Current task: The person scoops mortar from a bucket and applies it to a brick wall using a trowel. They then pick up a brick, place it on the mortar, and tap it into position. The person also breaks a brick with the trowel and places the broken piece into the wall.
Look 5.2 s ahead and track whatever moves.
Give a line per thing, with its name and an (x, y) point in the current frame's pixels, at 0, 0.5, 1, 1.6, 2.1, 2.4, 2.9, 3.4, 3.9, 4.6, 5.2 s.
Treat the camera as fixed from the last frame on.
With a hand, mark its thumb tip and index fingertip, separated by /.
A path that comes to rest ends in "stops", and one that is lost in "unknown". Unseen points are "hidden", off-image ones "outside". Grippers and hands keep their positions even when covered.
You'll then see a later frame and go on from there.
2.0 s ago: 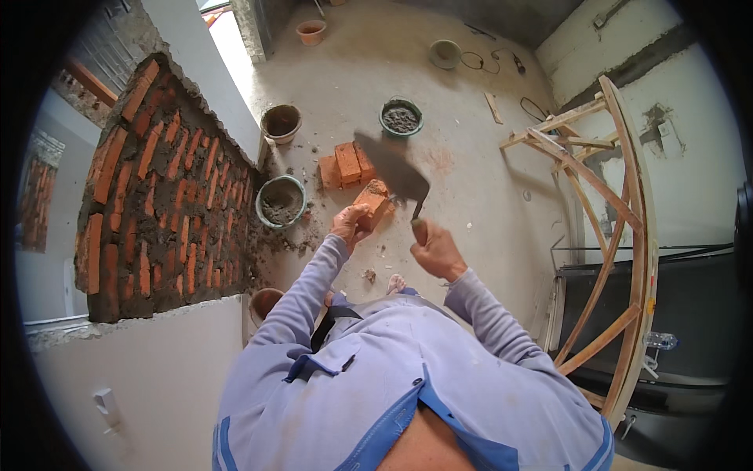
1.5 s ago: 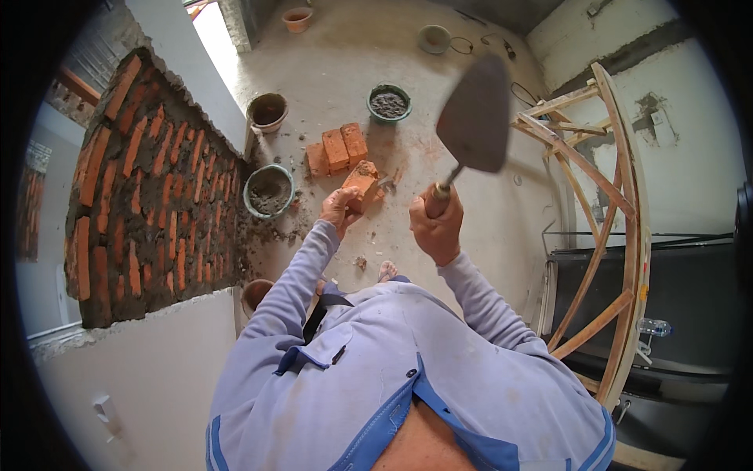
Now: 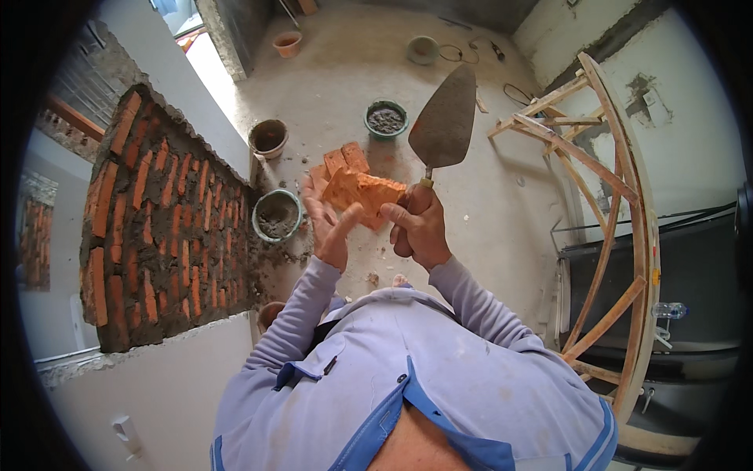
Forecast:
steel trowel with wooden handle: (441, 134) (396, 172) (412, 171) (428, 136) (387, 169) (387, 169) (446, 137) (384, 174) (438, 139) (371, 183) (395, 146)
broken red brick piece: (366, 195) (354, 209) (348, 197) (355, 195) (358, 197) (358, 194) (357, 195) (355, 199) (349, 199) (347, 201) (344, 194)
left hand: (365, 209)/(327, 177) (340, 203)/(358, 206) (338, 191)/(349, 197) (346, 190)/(344, 198) (346, 185)/(343, 193) (349, 186)/(345, 194) (348, 190)/(348, 194) (347, 192)/(345, 198) (340, 194)/(334, 200) (336, 196)/(336, 204) (338, 187)/(333, 187)
right hand: (384, 208)/(399, 198) (404, 240)/(412, 227) (410, 233)/(416, 220) (416, 218)/(422, 208) (409, 220)/(410, 213) (411, 222)/(412, 213) (412, 223)/(419, 216) (405, 232)/(409, 224) (399, 228)/(403, 219) (392, 240)/(396, 235) (399, 227)/(405, 217)

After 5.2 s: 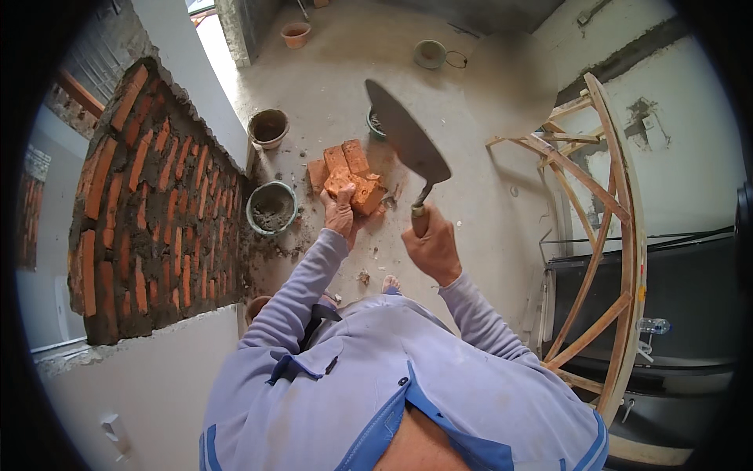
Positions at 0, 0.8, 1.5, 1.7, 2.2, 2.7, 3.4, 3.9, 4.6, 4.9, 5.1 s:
steel trowel with wooden handle: (415, 148) (230, 189) (96, 221) (132, 191) (170, 183) (153, 191) (47, 299) (63, 334) (57, 334) (49, 334) (62, 333)
broken red brick piece: (355, 191) (227, 293) (71, 327) (77, 330) (87, 332) stops
left hand: (351, 183)/(343, 182) (254, 294)/(193, 286) (88, 353)/(57, 329) (91, 352)/(63, 332) (102, 346)/(77, 343) (101, 347)/(74, 332) (98, 340)/(115, 326) (93, 327)/(106, 323) stops
right hand: (412, 229)/(418, 219) (258, 271)/(265, 253) (117, 266)/(126, 258) (153, 229)/(161, 223) (202, 203)/(207, 200) (191, 211)/(196, 205) (56, 272)/(66, 279) (62, 301)/(71, 303) (59, 301)/(67, 303) (51, 301)/(57, 303) (56, 300)/(60, 305)

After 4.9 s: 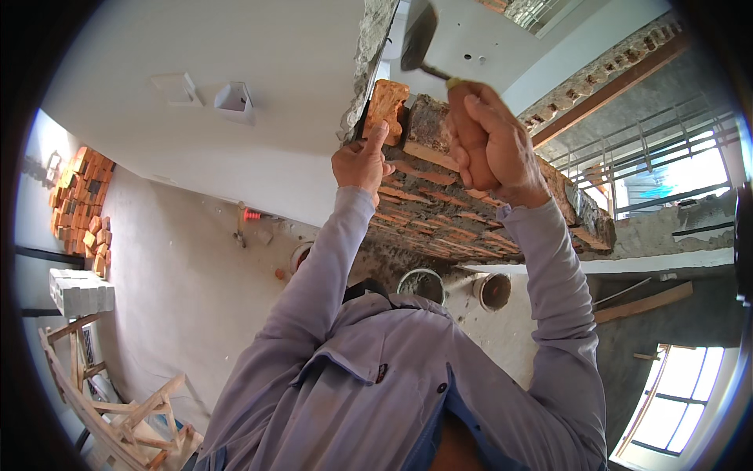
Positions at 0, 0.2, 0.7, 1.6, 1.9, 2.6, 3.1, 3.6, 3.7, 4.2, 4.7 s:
steel trowel with wooden handle: (418, 47) (408, 78) (397, 94) (400, 96) (399, 95) (405, 97) (507, 312) (432, 307) (427, 304) (403, 305) (454, 324)
left hand: (383, 123)/(378, 152) (383, 123)/(378, 152) (380, 124)/(377, 147) (384, 125)/(379, 156) (381, 125)/(378, 156) (380, 128)/(380, 147) (278, 89)/(257, 70) unknown
right hand: (468, 101)/(450, 90) (464, 110)/(446, 99) (453, 128)/(426, 119) (454, 139)/(427, 128) (451, 141)/(424, 126) (456, 139)/(429, 122) (498, 374)/(496, 354) (426, 322)/(427, 324) (421, 321)/(419, 323) (394, 314)/(393, 318) (455, 355)/(453, 357)

